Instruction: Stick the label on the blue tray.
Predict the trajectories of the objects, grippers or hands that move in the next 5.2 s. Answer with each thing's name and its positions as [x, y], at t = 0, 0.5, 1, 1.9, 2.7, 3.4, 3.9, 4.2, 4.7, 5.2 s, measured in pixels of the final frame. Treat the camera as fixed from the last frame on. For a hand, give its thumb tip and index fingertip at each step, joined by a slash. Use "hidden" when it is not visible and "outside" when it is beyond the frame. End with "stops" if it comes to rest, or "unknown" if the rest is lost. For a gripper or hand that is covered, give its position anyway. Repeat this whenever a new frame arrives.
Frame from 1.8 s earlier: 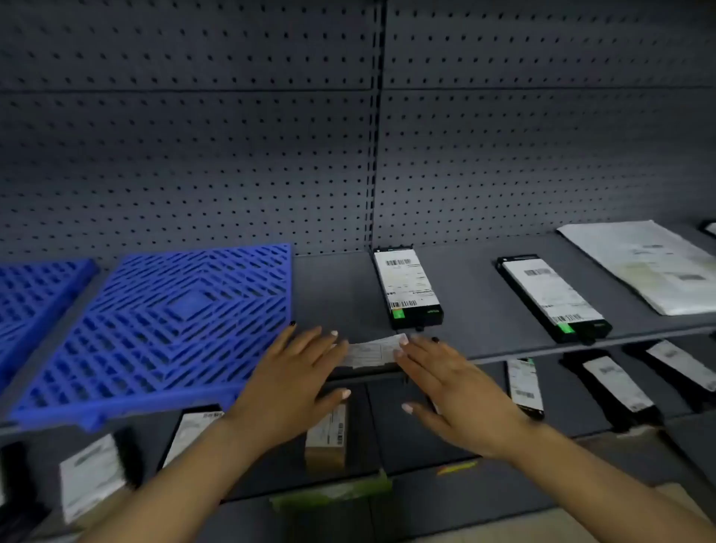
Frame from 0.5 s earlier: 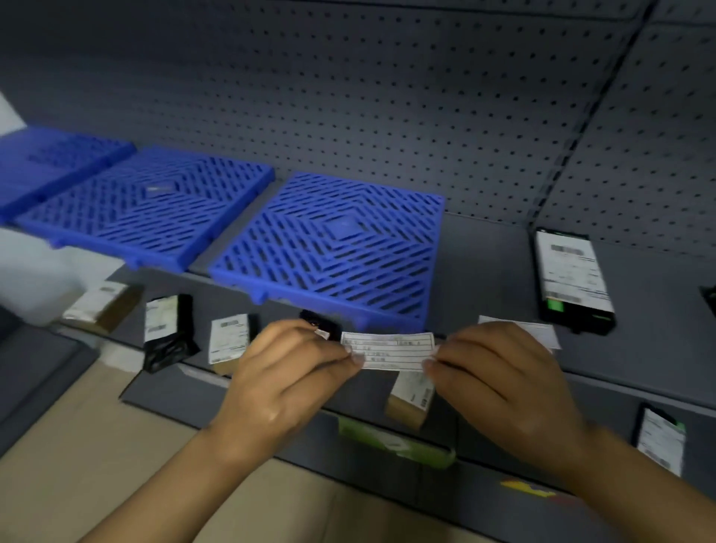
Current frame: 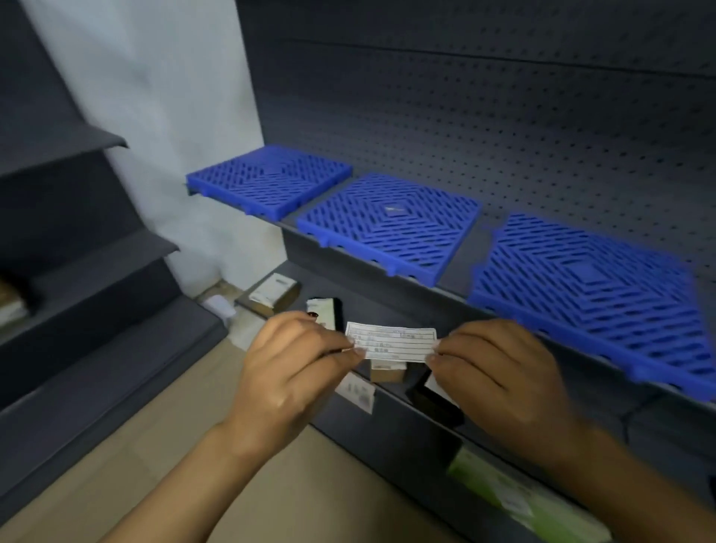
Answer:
white paper label: [392, 341] [282, 259] [253, 207] [229, 189] [224, 180] hidden hidden hidden hidden hidden
left hand: [349, 350]/[354, 342] [251, 271]/[255, 264] [229, 215]/[235, 208] [212, 188]/[220, 187] [220, 185]/[226, 169] [372, 264]/[401, 242] [592, 387]/[639, 363] outside outside outside
right hand: [433, 353]/[435, 352] [310, 266]/[311, 263] [272, 212]/[275, 213] [232, 196]/[237, 195] [246, 198]/[254, 192] [402, 300]/[422, 281] [667, 464]/[710, 442] outside outside outside

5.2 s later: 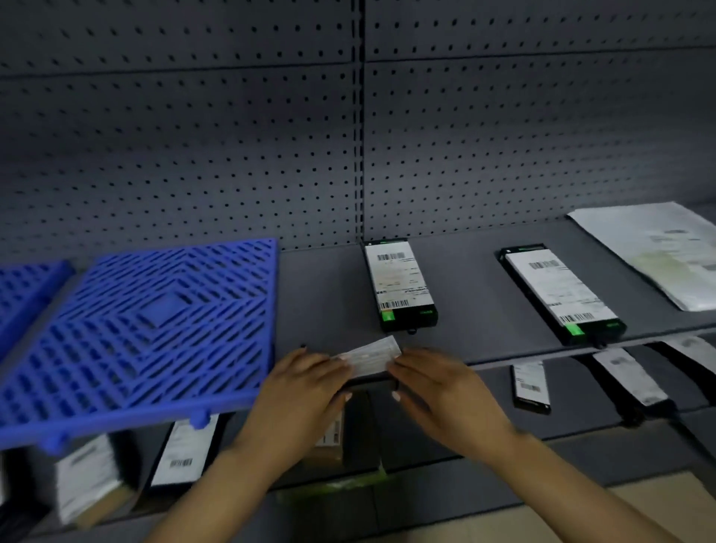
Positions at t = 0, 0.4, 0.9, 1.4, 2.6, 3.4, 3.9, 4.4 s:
white paper label: [369, 357] [371, 365] [372, 362] [365, 360] outside outside outside outside
left hand: [348, 395]/[348, 380] [344, 399]/[355, 387] [341, 383]/[353, 368] [331, 380]/[343, 363] outside outside outside outside
right hand: [398, 389]/[392, 364] [401, 381]/[397, 372] [404, 376]/[396, 370] [402, 362]/[392, 359] outside outside outside outside

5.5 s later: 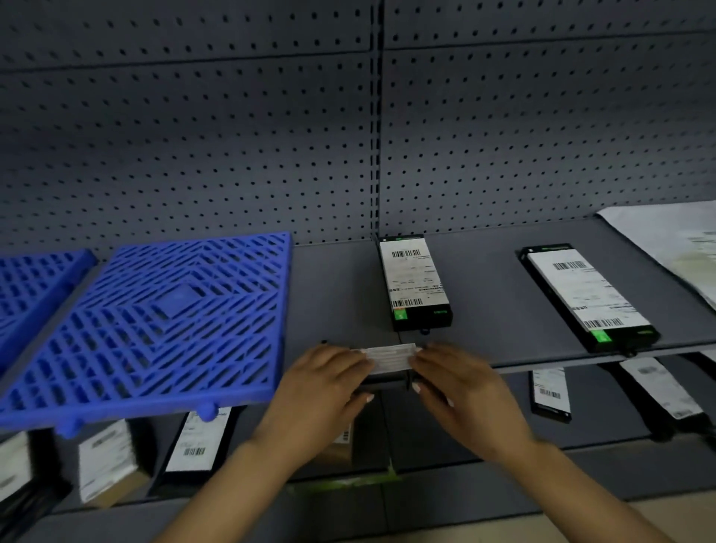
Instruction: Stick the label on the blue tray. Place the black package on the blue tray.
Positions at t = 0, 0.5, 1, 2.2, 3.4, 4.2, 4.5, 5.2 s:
white paper label: [388, 358] [377, 381] [159, 391] [117, 390] [139, 386] stops
flat black box with white label: [414, 281] [414, 281] [414, 281] [414, 281] [414, 281] [366, 296] [234, 305] [64, 296]
flat black box with white label: [587, 297] [587, 297] [587, 297] [587, 297] [587, 297] [541, 288] [424, 284] [219, 294]
left hand: [370, 396]/[370, 369] [346, 402]/[355, 385] [134, 408]/[151, 390] [92, 411]/[110, 372] [502, 325]/[461, 277] [405, 355]/[396, 312] [264, 373]/[264, 321] [91, 341]/[114, 303]
right hand: [420, 382]/[413, 359] [414, 384]/[408, 376] [225, 391]/[227, 382] [176, 415]/[187, 384] [604, 349]/[600, 301] [553, 348]/[541, 304] [435, 359]/[427, 302] [197, 347]/[219, 304]

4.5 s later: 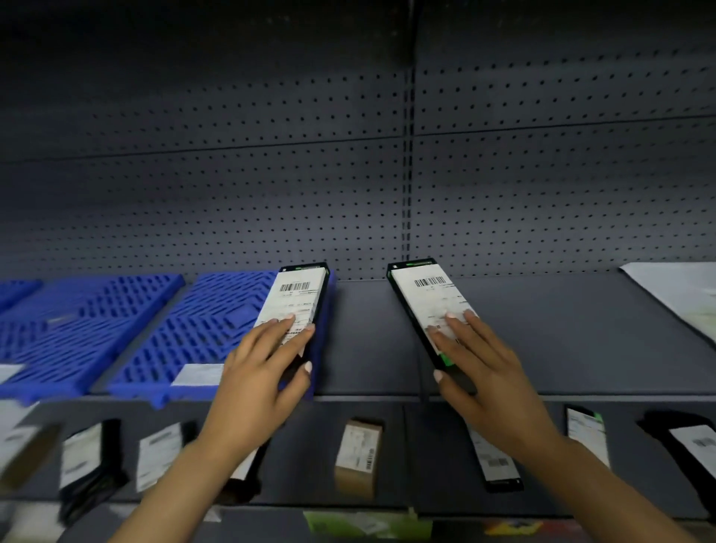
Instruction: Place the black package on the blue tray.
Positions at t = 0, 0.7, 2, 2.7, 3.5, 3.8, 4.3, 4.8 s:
flat black box with white label: [289, 313] [189, 302] [213, 298] stops
flat black box with white label: [435, 310] [294, 310] [284, 310] stops
left hand: [305, 365]/[309, 328] [184, 336]/[201, 311] [241, 337]/[255, 293] outside outside outside outside outside
right hand: [439, 369]/[435, 323] [256, 347]/[275, 318] [303, 352]/[318, 307] outside outside outside outside outside

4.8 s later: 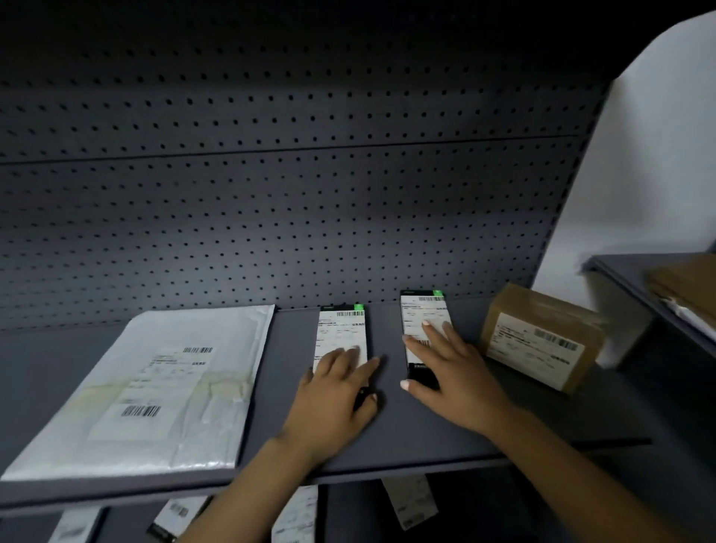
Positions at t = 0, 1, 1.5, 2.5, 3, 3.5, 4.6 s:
flat black box with white label: [341, 347] outside hidden outside outside outside outside
flat black box with white label: [428, 334] [140, 403] outside outside outside outside outside
left hand: [377, 396]/[379, 350] outside unknown
right hand: [404, 379]/[405, 332] outside/[50, 469] unknown

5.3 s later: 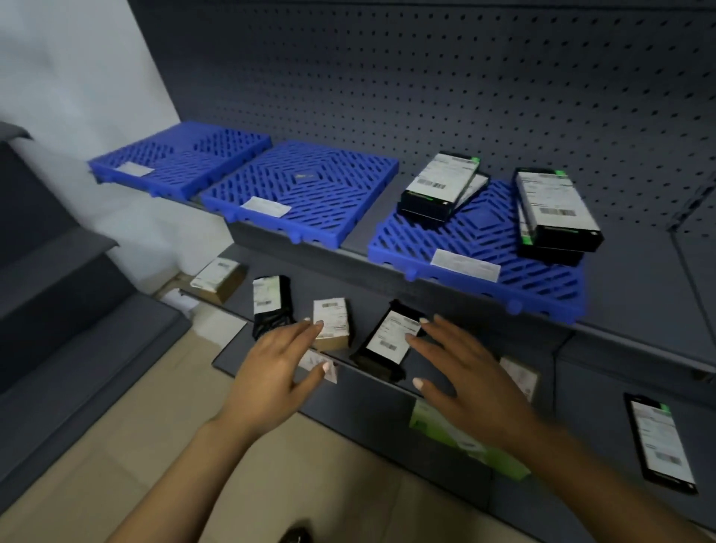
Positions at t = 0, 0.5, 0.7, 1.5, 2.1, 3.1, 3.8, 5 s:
small black bag package with yellowish label: [271, 305] [271, 305] [271, 305] [271, 305] [270, 298] [268, 304] [198, 300] [218, 144]
black bag package with white label: [392, 339] [392, 339] [392, 339] [392, 339] [392, 339] [376, 344] [285, 352] [319, 170]
left hand: [325, 364]/[319, 327] [227, 330]/[232, 297] [234, 322]/[235, 291] [262, 311]/[262, 289] [284, 319]/[287, 298] [261, 345]/[276, 321] [183, 352]/[200, 314] [213, 176]/[229, 148]
right hand: [416, 377]/[409, 335] [289, 332]/[302, 297] [286, 331]/[299, 303] [291, 319]/[307, 303] [321, 340]/[336, 328] [332, 359]/[352, 344] [220, 388]/[252, 350] [251, 187]/[294, 163]

